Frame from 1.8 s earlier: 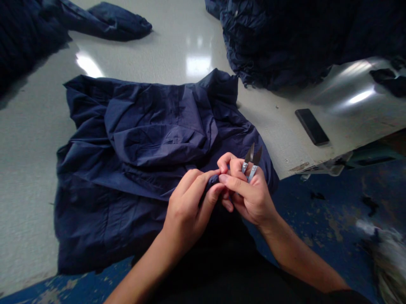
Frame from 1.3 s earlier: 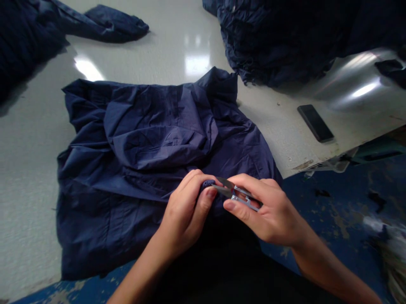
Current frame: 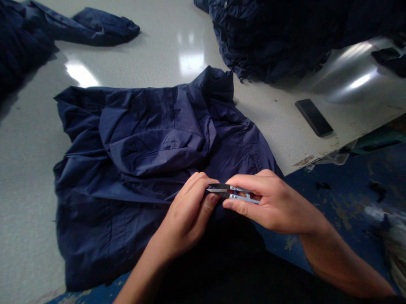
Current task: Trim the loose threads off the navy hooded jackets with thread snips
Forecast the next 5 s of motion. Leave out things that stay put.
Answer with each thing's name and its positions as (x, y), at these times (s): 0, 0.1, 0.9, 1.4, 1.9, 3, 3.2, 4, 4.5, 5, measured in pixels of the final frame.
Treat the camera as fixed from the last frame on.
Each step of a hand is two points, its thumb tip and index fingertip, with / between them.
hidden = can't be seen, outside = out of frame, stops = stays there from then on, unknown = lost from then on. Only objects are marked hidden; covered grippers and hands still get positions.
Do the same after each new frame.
navy hooded jacket: (165, 182) (164, 182) (164, 181) (174, 181) (169, 178) (166, 194) (172, 189) (174, 163) (184, 161) (182, 166)
thread snips: (233, 193) (233, 194) (234, 182) (241, 159) (227, 181) (227, 191) (207, 169) (223, 150) (215, 160) (191, 193)
left hand: (216, 195)/(224, 194) (217, 195)/(224, 195) (213, 193)/(221, 191) (173, 163)/(178, 172) (130, 217)/(116, 218) unknown
right hand: (223, 205)/(229, 204) (222, 204)/(230, 204) (220, 197)/(227, 196) (217, 168)/(238, 175) (197, 186)/(222, 195) (203, 191)/(203, 196) (190, 172)/(197, 182) (208, 151)/(206, 157) (190, 156)/(199, 175) (165, 189)/(189, 210)

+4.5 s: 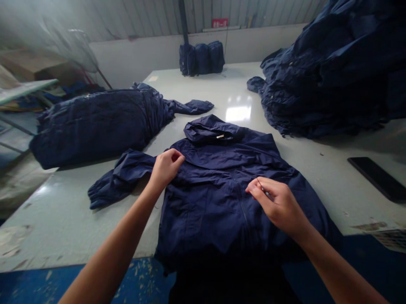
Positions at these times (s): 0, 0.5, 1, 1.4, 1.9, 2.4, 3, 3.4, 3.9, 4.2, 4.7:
navy hooded jacket: (232, 190) (237, 190) (229, 201) (223, 206) (222, 206) (222, 203) (229, 203) stops
thread snips: (265, 191) (248, 207) (246, 221) (250, 223) (259, 235) (243, 253) (236, 254) (234, 250) (232, 245) (246, 228) (256, 227)
left hand: (187, 153)/(183, 154) (193, 151)/(190, 154) (204, 222)/(203, 209) (208, 250)/(211, 236) (220, 245)/(213, 223) (217, 243)/(215, 248) (223, 248)/(219, 251) (222, 245)/(219, 248) (221, 242)/(218, 244) (219, 240)/(216, 242) (224, 249)/(221, 239)
right hand: (248, 184)/(251, 199) (234, 199)/(245, 218) (220, 216)/(239, 240) (222, 222)/(240, 244) (222, 231)/(245, 255) (234, 264)/(246, 278) (224, 260)/(242, 278) (223, 257)/(242, 275) (225, 254)/(241, 273) (235, 237)/(245, 253) (228, 235)/(252, 241)

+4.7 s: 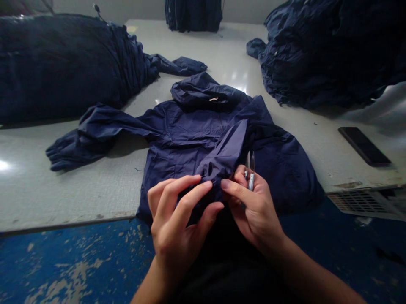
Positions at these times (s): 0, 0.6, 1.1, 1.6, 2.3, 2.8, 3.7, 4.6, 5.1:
thread snips: (250, 175) (256, 179) (234, 200) (231, 198) (231, 197) (255, 173) (274, 180) (288, 182) (270, 171)
left hand: (213, 200)/(210, 188) (207, 191)/(205, 179) (217, 198)/(214, 195) (216, 198)/(216, 194) (219, 198)/(219, 191) (218, 204)/(208, 178) (226, 204)/(226, 189) (214, 185)/(213, 189) (210, 174)/(207, 184)
right hand: (219, 183)/(244, 190) (250, 169)/(250, 192) (223, 209)/(230, 211) (221, 210)/(227, 211) (222, 207)/(225, 210) (227, 182)/(252, 189) (244, 178)/(261, 192) (267, 188)/(280, 187) (250, 172)/(265, 183)

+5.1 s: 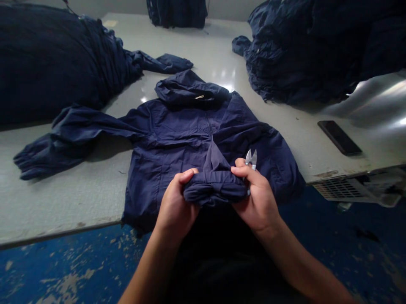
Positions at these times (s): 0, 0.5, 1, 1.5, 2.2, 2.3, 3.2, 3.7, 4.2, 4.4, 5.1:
navy hooded jacket: (206, 152) (205, 151) (205, 155) (208, 163) (205, 165) (204, 170) (199, 170) (199, 159) (195, 144) (196, 144) (195, 147)
thread snips: (251, 165) (255, 157) (248, 180) (388, 158) (224, 119) (202, 117) (218, 116) (213, 113) (212, 121) (211, 120) (204, 126)
left hand: (193, 173)/(191, 183) (202, 171)/(197, 174) (199, 186)/(201, 192) (200, 176)/(199, 156) (192, 167)/(194, 153) (194, 173)/(201, 153) (188, 150)/(185, 137) (194, 134)/(193, 120) (189, 128)/(191, 130) (196, 130)/(193, 130) (189, 132)/(187, 134)
right hand: (231, 168)/(247, 178) (226, 170)/(251, 176) (218, 207)/(245, 195) (297, 144)/(304, 170) (211, 123)/(217, 138) (189, 118)/(197, 127) (208, 111)/(204, 119) (201, 116)/(202, 121) (198, 128)/(199, 125) (199, 125)/(200, 126) (200, 131)/(198, 128)

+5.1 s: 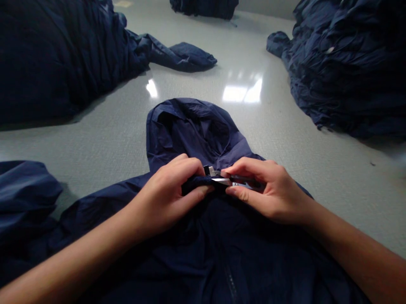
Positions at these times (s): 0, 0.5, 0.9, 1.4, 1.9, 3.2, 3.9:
thread snips: (236, 182) (234, 183) (234, 183) (241, 175) (246, 179) (233, 186) (233, 185)
left hand: (205, 184)/(202, 188) (207, 186)/(203, 190) (208, 187)/(205, 189) (209, 187)/(203, 189) (215, 190)/(215, 174) (210, 185)/(208, 187) (214, 188)/(209, 189)
right hand: (228, 190)/(224, 182) (229, 191)/(225, 185) (230, 191)/(225, 187) (233, 184)/(229, 175) (225, 184)/(225, 187) stops

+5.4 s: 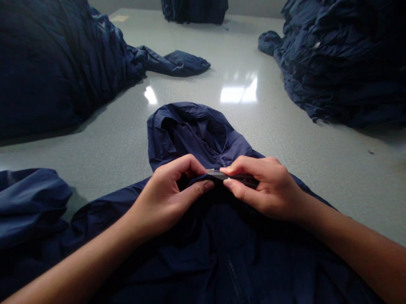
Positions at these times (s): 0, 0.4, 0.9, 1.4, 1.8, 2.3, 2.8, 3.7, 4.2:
thread snips: (230, 177) (234, 172) (231, 178) (230, 178) (232, 178) (250, 171) (247, 168) (235, 179) (231, 184)
left hand: (214, 181)/(207, 184) (215, 180)/(206, 182) (214, 181)/(207, 182) (213, 181)/(207, 182) (214, 180)/(207, 184) (208, 178)/(208, 173) (214, 178)/(209, 167) (212, 186)/(214, 194) (212, 188)/(206, 202)
right hand: (227, 184)/(225, 182) (227, 179)/(226, 173) (229, 184)/(227, 182) (230, 184)/(229, 185) (230, 183)/(229, 185) (226, 177)/(223, 160) (224, 177)/(225, 174) (233, 184)/(231, 182) (227, 191)/(225, 187)

